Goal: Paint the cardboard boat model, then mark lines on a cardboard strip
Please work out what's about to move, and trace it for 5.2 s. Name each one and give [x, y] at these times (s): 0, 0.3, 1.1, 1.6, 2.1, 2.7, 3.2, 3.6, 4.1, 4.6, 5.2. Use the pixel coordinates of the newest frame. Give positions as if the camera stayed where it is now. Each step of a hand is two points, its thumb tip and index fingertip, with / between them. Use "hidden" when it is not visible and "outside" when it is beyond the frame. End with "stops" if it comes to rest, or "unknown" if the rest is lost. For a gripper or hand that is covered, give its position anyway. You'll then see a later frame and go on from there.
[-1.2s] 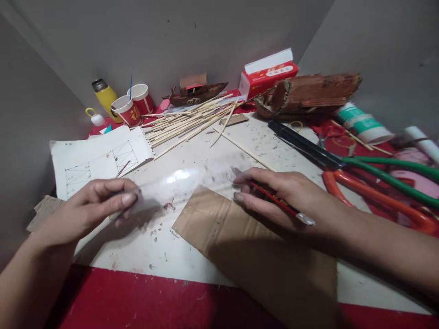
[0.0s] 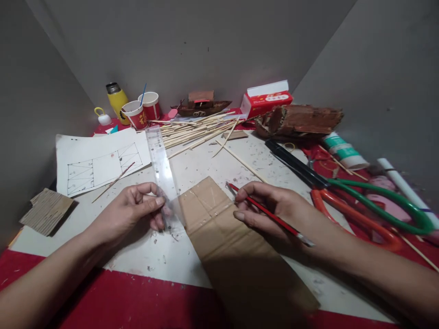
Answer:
clear plastic ruler: [163, 179] [179, 209] [193, 229] [191, 227] [183, 225] [186, 227] [192, 226] [193, 227] [192, 227] stops
red pencil: [268, 214] [267, 209] [264, 216] [250, 213] [248, 216] [248, 217] [248, 219] [248, 218] [249, 220] [249, 223] [249, 224]
left hand: [171, 201]/[165, 206] [184, 227]/[170, 234] [195, 244]/[173, 256] [188, 244]/[198, 197] [178, 243]/[187, 194] [182, 246]/[192, 196] [190, 246]/[197, 195] [192, 245]/[199, 194] [194, 246]/[197, 195] [198, 255]/[194, 198] unknown
right hand: [234, 212]/[240, 208] [238, 199]/[243, 200] [237, 202]/[223, 198] [228, 212]/[219, 196] [226, 215]/[219, 198] [225, 215]/[218, 200] [226, 215]/[218, 200] [226, 216]/[217, 199] [226, 217]/[217, 200] [227, 220]/[215, 201] [227, 221]/[217, 201]

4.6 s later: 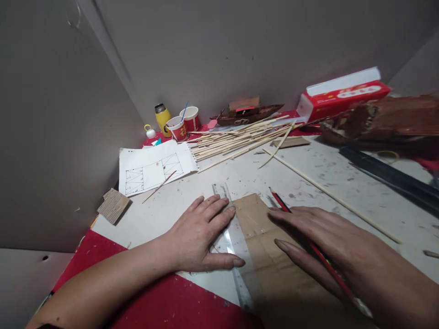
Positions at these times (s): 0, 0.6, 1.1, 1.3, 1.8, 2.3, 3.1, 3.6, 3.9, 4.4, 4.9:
red pencil: [316, 249] [316, 251] [316, 251] [317, 251] [316, 250] [315, 250] [307, 240] [303, 240] [298, 238] stops

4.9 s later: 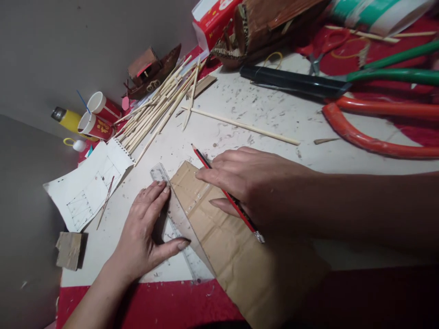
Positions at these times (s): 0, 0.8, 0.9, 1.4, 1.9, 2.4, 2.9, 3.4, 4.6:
left hand: [185, 241]/[173, 189] [178, 238]/[164, 188] stops
right hand: [212, 200]/[200, 183] [213, 200]/[202, 188] [213, 199]/[202, 188] [211, 199]/[206, 194] [212, 198]/[207, 194] [213, 197]/[205, 192] [212, 199]/[204, 191] [213, 200]/[204, 190] [213, 202]/[193, 182]

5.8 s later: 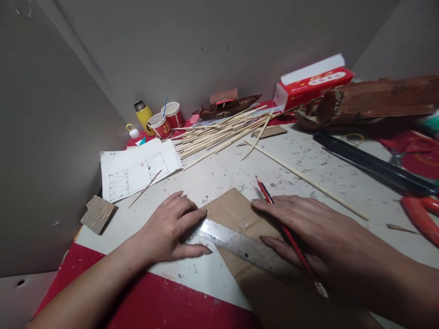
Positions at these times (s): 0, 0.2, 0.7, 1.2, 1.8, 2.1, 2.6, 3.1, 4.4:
clear plastic ruler: [233, 243] [232, 243] [235, 244] [234, 242] [218, 216] [185, 191] [198, 190] [196, 189] [203, 204]
red pencil: [289, 235] [289, 235] [291, 233] [289, 229] [297, 226] [319, 228] [315, 240] [288, 212] [332, 200]
brown cardboard strip: [281, 274] [281, 274] [281, 274] [281, 274] [281, 274] [281, 274] [266, 279] [269, 280] [273, 282]
left hand: [212, 255]/[210, 214] [211, 256]/[210, 215] [210, 253]/[210, 219] [206, 247]/[207, 218] [183, 227]/[172, 233] [182, 198]/[175, 203] [194, 196]/[191, 202] [201, 212]/[197, 207] [205, 219]/[203, 210]
right hand: [267, 231]/[249, 209] [267, 230]/[248, 208] [269, 227]/[251, 206] [268, 226]/[252, 207] [272, 219]/[259, 200] [280, 214]/[268, 200] [276, 221]/[265, 208] [276, 211]/[257, 192] [294, 189]/[281, 179]

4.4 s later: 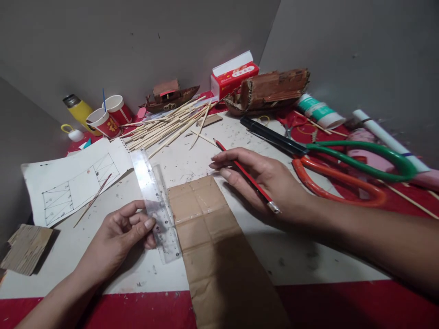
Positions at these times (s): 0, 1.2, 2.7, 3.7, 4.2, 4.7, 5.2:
clear plastic ruler: [154, 205] [162, 212] [162, 211] [178, 198] [181, 195] [184, 195] [185, 196]
red pencil: [247, 176] [268, 187] [274, 197] [247, 194] [245, 194] [243, 198] [239, 198]
left hand: [155, 220]/[157, 210] [162, 226]/[156, 201] [159, 225]/[154, 199] [182, 208]/[167, 186] [188, 203]/[165, 173] [171, 206]/[174, 181] [184, 221]/[192, 186]
right hand: [223, 173]/[213, 166] [223, 183]/[204, 175] [223, 190]/[206, 183] [218, 184]/[204, 175] [217, 184]/[203, 176] [216, 186]/[201, 180] [215, 185]/[205, 185]

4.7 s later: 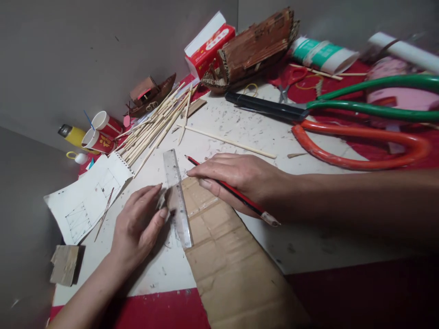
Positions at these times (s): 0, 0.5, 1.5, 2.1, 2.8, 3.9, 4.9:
left hand: [167, 211]/[164, 186] [183, 222]/[182, 186] [186, 222]/[185, 187] [187, 223]/[183, 186] [188, 224]/[182, 186] [183, 224]/[183, 186] [185, 226]/[183, 186]

